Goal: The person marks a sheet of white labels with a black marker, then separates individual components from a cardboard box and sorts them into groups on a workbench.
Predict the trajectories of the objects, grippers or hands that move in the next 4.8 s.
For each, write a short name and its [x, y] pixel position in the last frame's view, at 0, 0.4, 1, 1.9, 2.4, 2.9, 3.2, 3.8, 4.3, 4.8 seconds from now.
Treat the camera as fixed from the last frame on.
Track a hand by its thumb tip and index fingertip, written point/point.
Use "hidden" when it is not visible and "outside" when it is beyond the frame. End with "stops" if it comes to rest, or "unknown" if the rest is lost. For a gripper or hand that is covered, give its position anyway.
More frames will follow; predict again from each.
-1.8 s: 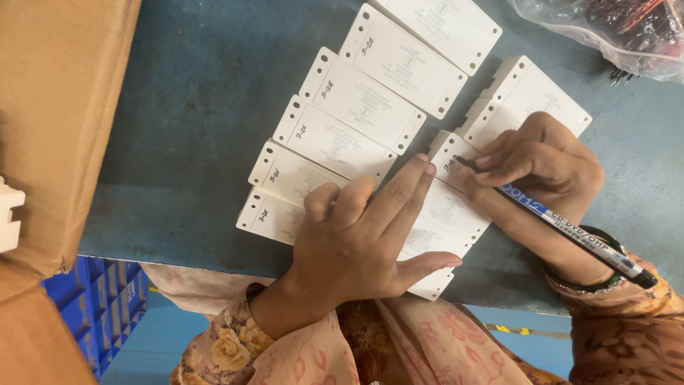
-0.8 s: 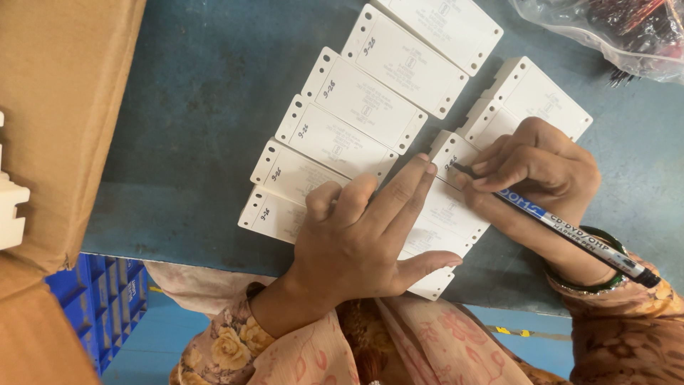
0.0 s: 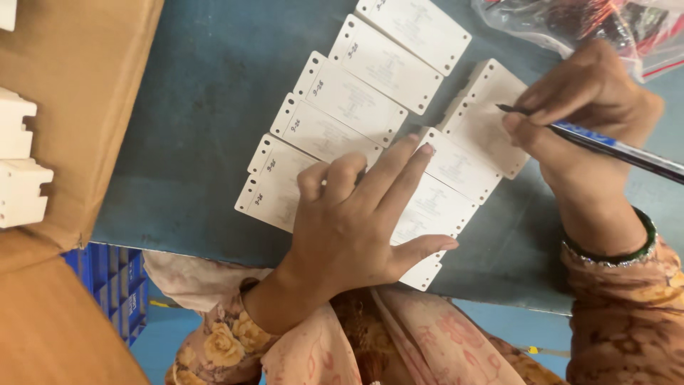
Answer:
black marker pen: [604, 144] [610, 131] [563, 197] [552, 199] [553, 199] [553, 198] [557, 196] [557, 198] [560, 197] [602, 169]
left hand: [456, 238]/[416, 146] [470, 215]/[439, 125] [467, 218]/[441, 136] stops
right hand: [513, 113]/[539, 122] [509, 102]/[538, 109] [476, 162]/[502, 166] [469, 168]/[499, 169] [468, 169]/[494, 170] [470, 165]/[497, 166] [474, 164]/[499, 165] [475, 163]/[500, 165] [476, 160]/[501, 164] [498, 131]/[526, 135]

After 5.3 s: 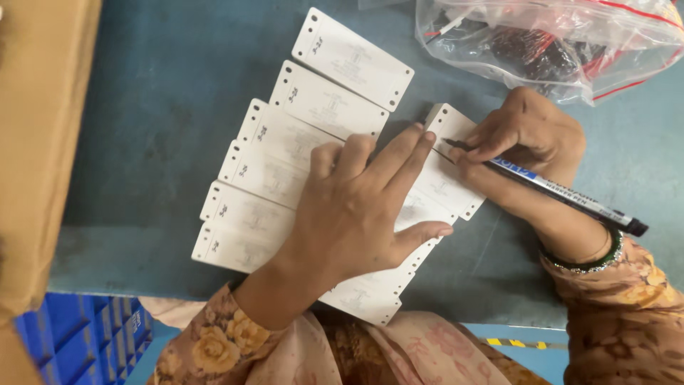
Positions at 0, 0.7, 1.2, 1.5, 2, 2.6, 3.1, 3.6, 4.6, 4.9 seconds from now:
black marker pen: [545, 185] [548, 187] [550, 188] [552, 188] [551, 188] [558, 187] [556, 186] [577, 132] [456, 237] [430, 242]
left hand: [449, 230]/[421, 137] [448, 230]/[425, 140] [450, 229]/[425, 139] [450, 229]/[424, 140] [450, 228]/[425, 139] [449, 231]/[424, 139] [446, 232]/[423, 142] [345, 195]/[340, 133] [352, 296]/[358, 267] [351, 300]/[353, 276]
right hand: [460, 157]/[480, 155] [460, 161]/[477, 161] [462, 160]/[477, 159] [465, 158]/[483, 157] [466, 154]/[487, 157] [467, 149]/[492, 155] [467, 150]/[491, 155] [513, 115]/[522, 111] [390, 282]/[395, 275] [368, 287]/[369, 275]

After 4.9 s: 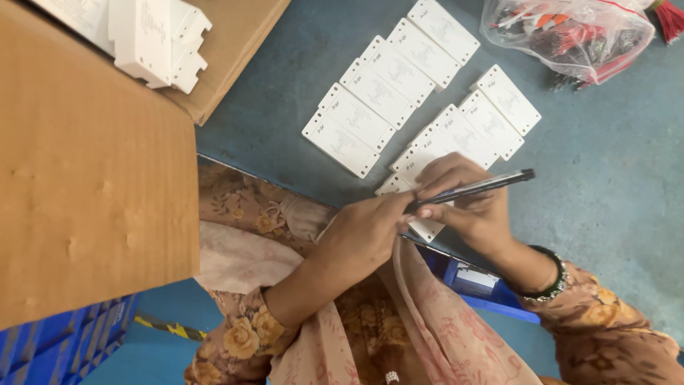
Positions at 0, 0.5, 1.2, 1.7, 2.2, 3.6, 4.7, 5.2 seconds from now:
black marker pen: [473, 189] [490, 194] [429, 273] [434, 248] [580, 144] stops
three white plastic modules: [439, 150] [439, 150] [439, 150] [439, 150] [439, 150] [439, 150] [439, 150] [434, 167]
white plastic module: [417, 217] [417, 217] [417, 217] [417, 217] [417, 217] [417, 217] [417, 217] [405, 225]
left hand: [407, 217]/[412, 196] [435, 212]/[437, 209] [370, 330]/[404, 312] [395, 291]/[416, 273] [393, 247]/[396, 190] [393, 243]/[400, 178] [382, 244]/[401, 197] [387, 233]/[399, 210]
right hand: [422, 210]/[426, 196] [434, 208]/[443, 199] [388, 296]/[393, 285] [407, 278]/[408, 262] [551, 164]/[595, 145] unknown

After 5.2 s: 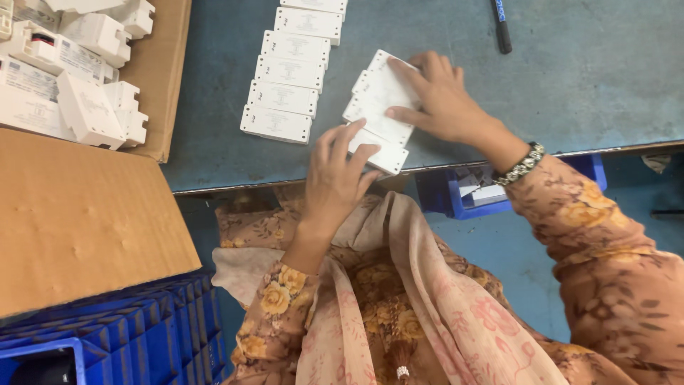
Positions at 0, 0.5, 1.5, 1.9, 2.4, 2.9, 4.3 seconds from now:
three white plastic modules: [385, 98] [452, 95] hidden hidden hidden hidden hidden
white plastic module: [377, 151] [401, 136] hidden hidden hidden hidden hidden
pair of white plastic modules: [311, 15] [311, 15] [311, 15] [311, 15] [320, 22] [429, 35] hidden
pair of white plastic modules: [292, 60] [292, 60] [292, 60] [292, 60] [309, 65] [383, 77] [375, 92]
pair of white plastic modules: [279, 111] [279, 111] [279, 111] [279, 111] [300, 106] [343, 113] [287, 115]
left hand: [378, 176]/[374, 148] [401, 156]/[396, 121] [468, 196]/[474, 184] [362, 162]/[306, 103] [325, 127]/[270, 77] [356, 142]/[321, 80] [322, 131]/[260, 91]
right hand: [390, 118]/[395, 62] [439, 148]/[462, 61] [490, 176]/[498, 154] [385, 105]/[373, 72] [321, 85]/outside [413, 66]/[404, 28] [374, 141]/[413, 65]

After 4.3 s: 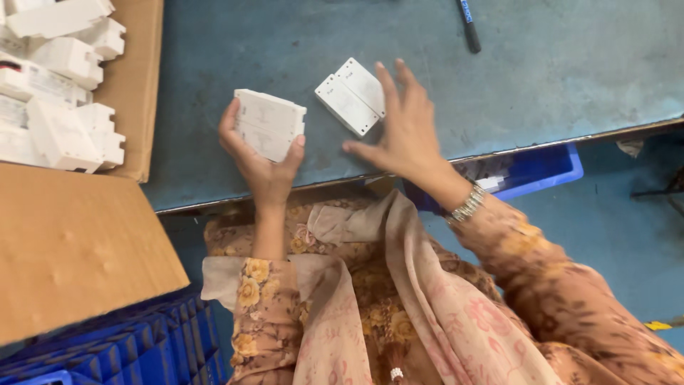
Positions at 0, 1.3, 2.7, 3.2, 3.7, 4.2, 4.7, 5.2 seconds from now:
bunch of white labelled modules: hidden hidden outside outside outside [266, 3] outside outside
left hand: [303, 138]/[238, 104] [407, 206]/[418, 200] [317, 230]/[307, 215] [307, 224]/[296, 211] [299, 218]/[283, 197] [317, 217]/[302, 195] [254, 109]/[208, 81] [249, 101]/[196, 69]
right hand: [356, 144]/[387, 69] [502, 136]/[504, 138] unknown

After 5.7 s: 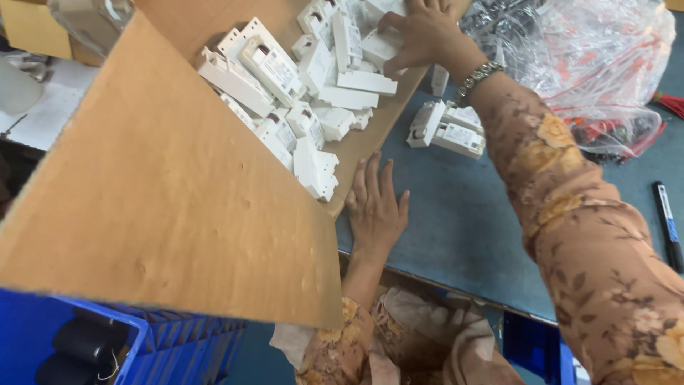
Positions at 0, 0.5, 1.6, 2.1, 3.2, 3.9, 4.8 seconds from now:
bunch of white labelled modules: [462, 130] [462, 130] [462, 130] [464, 135] [502, 158] stops
white plastic module: [425, 124] [425, 124] [425, 124] [425, 124] [425, 124] [437, 131] [457, 132]
bunch of white plastic modules: [385, 43] [465, 177] [471, 220] stops
white plastic module: [440, 78] [440, 78] [440, 78] [440, 78] [467, 85] [455, 89] [458, 95]
right hand: [383, 77]/[373, 26] [471, 210]/[457, 156] [479, 197]/[483, 150] [430, 149]/[445, 89] [454, 79]/[460, 61] [429, 134]/[427, 116] [448, 97]/[450, 85]

